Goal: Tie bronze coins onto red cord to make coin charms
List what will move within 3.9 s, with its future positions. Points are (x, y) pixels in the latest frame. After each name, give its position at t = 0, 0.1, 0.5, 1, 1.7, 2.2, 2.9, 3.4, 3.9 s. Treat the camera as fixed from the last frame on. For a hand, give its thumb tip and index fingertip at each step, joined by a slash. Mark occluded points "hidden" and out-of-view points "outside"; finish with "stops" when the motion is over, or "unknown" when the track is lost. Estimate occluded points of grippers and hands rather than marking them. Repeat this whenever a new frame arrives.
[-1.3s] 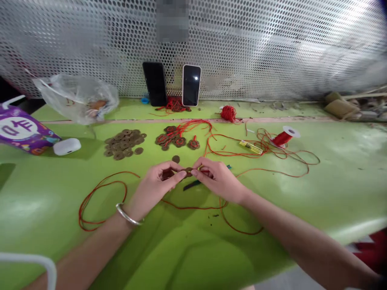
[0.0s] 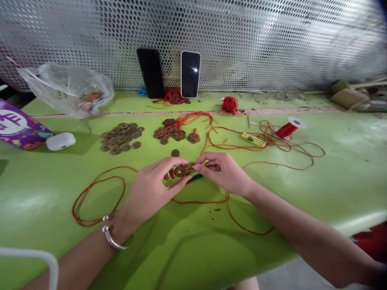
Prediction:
left hand: (188, 175)/(187, 164) (187, 175)/(189, 164) (183, 176)/(192, 160) (187, 176)/(188, 167) (188, 176)/(190, 164) (186, 177)/(192, 157) (188, 177)/(188, 163) (188, 178)/(189, 165) (190, 180)/(186, 171)
right hand: (191, 171)/(195, 172) (191, 169)/(196, 171) (193, 168)/(196, 171) (191, 172)/(196, 175) (204, 169)/(201, 166) (202, 168)/(199, 164) (199, 170)/(196, 166) (199, 171)/(197, 166) (199, 176)/(195, 168)

